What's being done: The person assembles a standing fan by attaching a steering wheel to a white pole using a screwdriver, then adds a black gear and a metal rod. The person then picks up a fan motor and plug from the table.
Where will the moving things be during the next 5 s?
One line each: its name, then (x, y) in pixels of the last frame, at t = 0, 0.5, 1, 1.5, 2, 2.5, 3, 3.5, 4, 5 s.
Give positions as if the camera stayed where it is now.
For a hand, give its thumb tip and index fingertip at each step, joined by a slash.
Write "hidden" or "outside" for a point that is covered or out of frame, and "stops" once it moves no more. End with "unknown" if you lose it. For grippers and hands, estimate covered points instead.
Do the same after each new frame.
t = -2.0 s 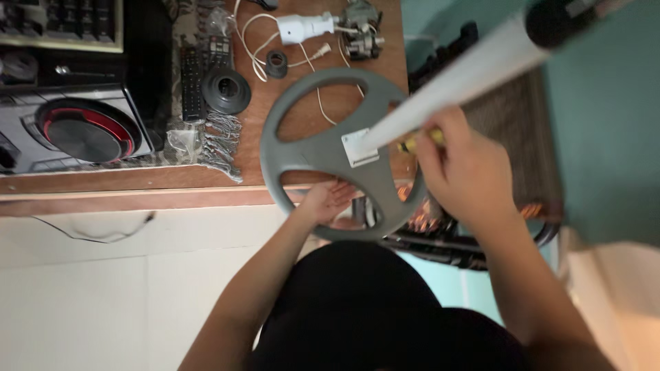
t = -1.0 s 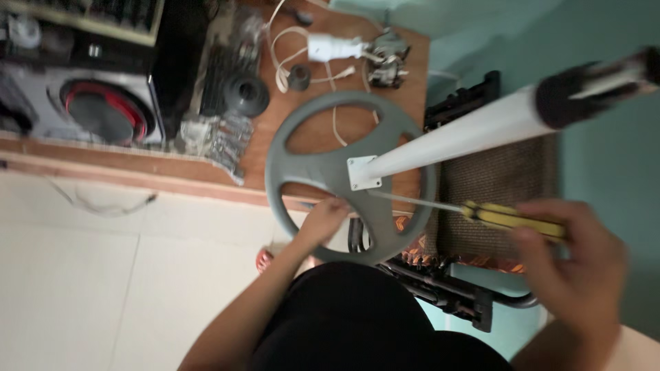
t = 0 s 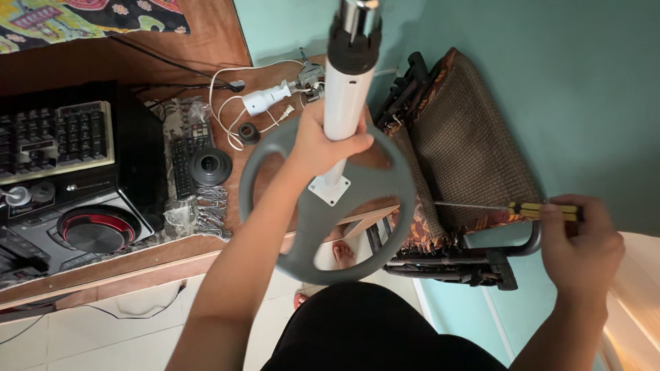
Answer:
gray wheel-shaped fan base with white pole: (329, 187) (329, 181) (333, 188) (344, 176) stops
yellow and black screwdriver: (516, 208) (531, 215) (537, 187) (422, 192) (400, 190) (382, 189) (392, 187) stops
small metal screw: hidden hidden hidden hidden hidden hidden hidden (341, 252) (345, 259) (385, 215)
left hand: (367, 140)/(358, 125) (341, 159)/(352, 139) (352, 155)/(333, 111) (194, 214)/(179, 205) (201, 206)/(185, 208) (195, 214)/(192, 208) (288, 225)/(288, 213) (333, 257)/(333, 246) (336, 254)/(343, 262) (368, 226)/(377, 233)
right hand: (552, 208)/(559, 214) (575, 223)/(579, 224) (568, 196)/(563, 199) (444, 207)/(444, 202) (413, 207)/(417, 201) (391, 210)/(394, 192) (355, 213)/(345, 216) (349, 237)/(344, 244) (349, 263)/(348, 256) (392, 213)/(387, 209)

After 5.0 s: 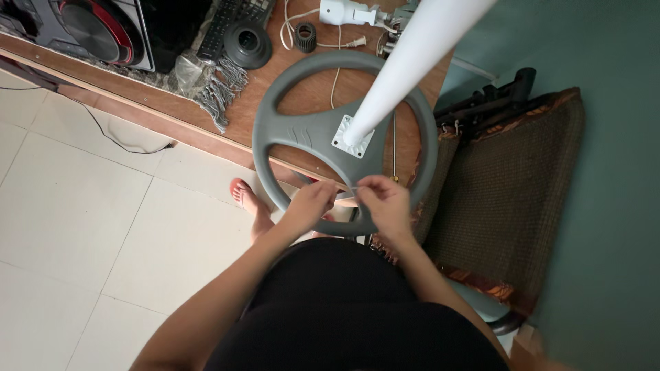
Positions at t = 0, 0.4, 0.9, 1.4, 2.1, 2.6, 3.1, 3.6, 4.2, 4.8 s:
gray wheel-shaped fan base with white pole: (353, 136) (353, 136) (353, 136) (358, 140) (356, 137) (354, 143) (356, 144) (356, 148) (350, 148) (350, 151)
small metal screw: (353, 188) (366, 153) (360, 151) hidden hidden hidden hidden hidden hidden hidden
left hand: (331, 186)/(334, 198) (339, 193)/(341, 192) (344, 182)/(347, 183) (344, 178)/(349, 176) (350, 171)/(357, 169) (352, 171)/(361, 169) (358, 167)/(369, 165) (359, 172)/(371, 171) (351, 169)/(365, 169) (357, 175)/(367, 174)
right hand: (360, 190)/(358, 184) (369, 157)/(371, 150) (364, 158)/(365, 149) (369, 152)/(372, 152) (368, 148)/(371, 145) (365, 153)/(366, 149) (366, 155)/(368, 151) (365, 158)/(366, 154) (361, 157)/(364, 150) (357, 162)/(374, 140)

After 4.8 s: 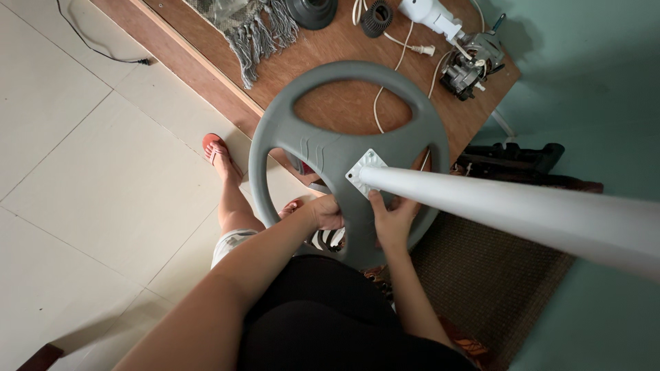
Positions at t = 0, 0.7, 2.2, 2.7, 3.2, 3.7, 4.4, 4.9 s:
gray wheel-shaped fan base with white pole: (367, 173) (368, 175) (367, 175) (364, 172) (351, 160) (368, 151) (369, 145) (390, 166)
small metal screw: hidden (367, 194) (367, 194) (366, 192) hidden hidden (394, 187) (394, 187)
left hand: (360, 195)/(369, 197) (361, 198)/(370, 199) (360, 199)/(370, 199) (358, 196)/(369, 197) (344, 182)/(354, 189) (359, 162)/(368, 168) (358, 163)/(368, 167) (379, 186)/(387, 186)
right hand: (371, 191)/(397, 175) (366, 199)/(372, 196) (364, 197)/(372, 194) (369, 192)/(376, 194) (368, 195)/(368, 205) (371, 176)/(374, 176) (408, 315)/(407, 304) outside

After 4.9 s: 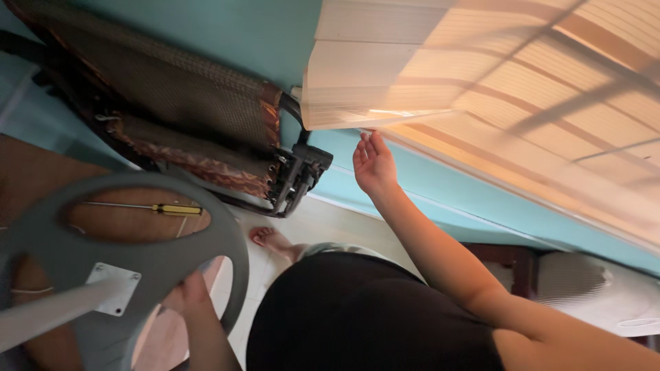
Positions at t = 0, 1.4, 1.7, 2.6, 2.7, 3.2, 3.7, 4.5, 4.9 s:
gray wheel-shaped fan base with white pole: (111, 289) (109, 288) (103, 293) (100, 313) stops
small metal screw: (135, 276) (135, 276) (135, 276) (113, 309) (111, 313) (97, 333) (93, 344) (100, 339) (95, 344)
peach striped curtain: (495, 93) outside stops
left hand: (152, 268)/(151, 253) (152, 269)/(151, 258) (141, 277)/(142, 264) (129, 311)/(130, 289) (129, 310)/(129, 288) (129, 304)/(128, 285) (129, 308)/(133, 286) (130, 310)/(131, 291) (133, 305)/(130, 289)
right hand: (377, 132)/(371, 133) (361, 170)/(356, 172) (288, 209)/(284, 209) (94, 343)/(97, 326) (93, 354)/(73, 343) (91, 352)/(92, 340) (89, 359)/(88, 347) (97, 348)/(97, 330) (97, 351)/(92, 340)

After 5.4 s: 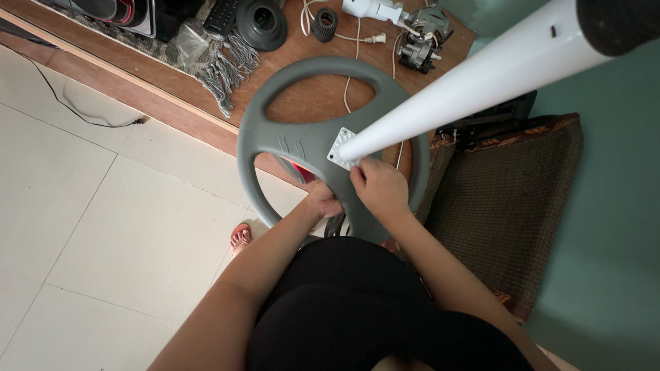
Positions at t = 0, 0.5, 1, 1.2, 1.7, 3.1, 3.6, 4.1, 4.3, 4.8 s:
yellow and black screwdriver: (398, 163) (398, 163) (398, 163) (398, 163) (390, 181) (460, 164) (456, 163) (445, 154) (439, 158) (425, 158)
left hand: (350, 174)/(359, 172) (351, 174)/(360, 173) (352, 175)/(362, 173) (349, 171)/(362, 172) (331, 167)/(354, 166) (329, 165)/(349, 160) (327, 159)/(352, 158) (351, 170)/(350, 166) stops
right hand: (353, 169)/(364, 172) (353, 165)/(362, 170) (353, 162)/(365, 173) (384, 167)/(386, 170) (394, 203)/(384, 195) (486, 169)/(503, 161) (477, 168)/(494, 160) (478, 164)/(493, 144) (468, 181)/(485, 154) (446, 188)/(443, 156)

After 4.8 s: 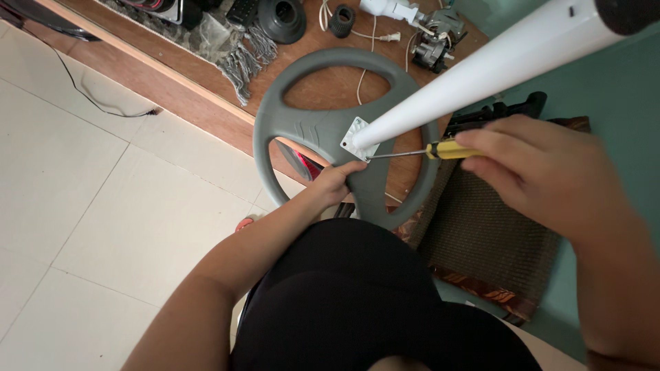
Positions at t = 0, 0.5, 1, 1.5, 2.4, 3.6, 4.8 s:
right hand: (459, 167)/(458, 135) (459, 170)/(470, 125) (479, 159)/(458, 144) (454, 142)/(461, 120) (476, 162)/(467, 132) (478, 151)/(481, 137) (454, 148)/(480, 130)

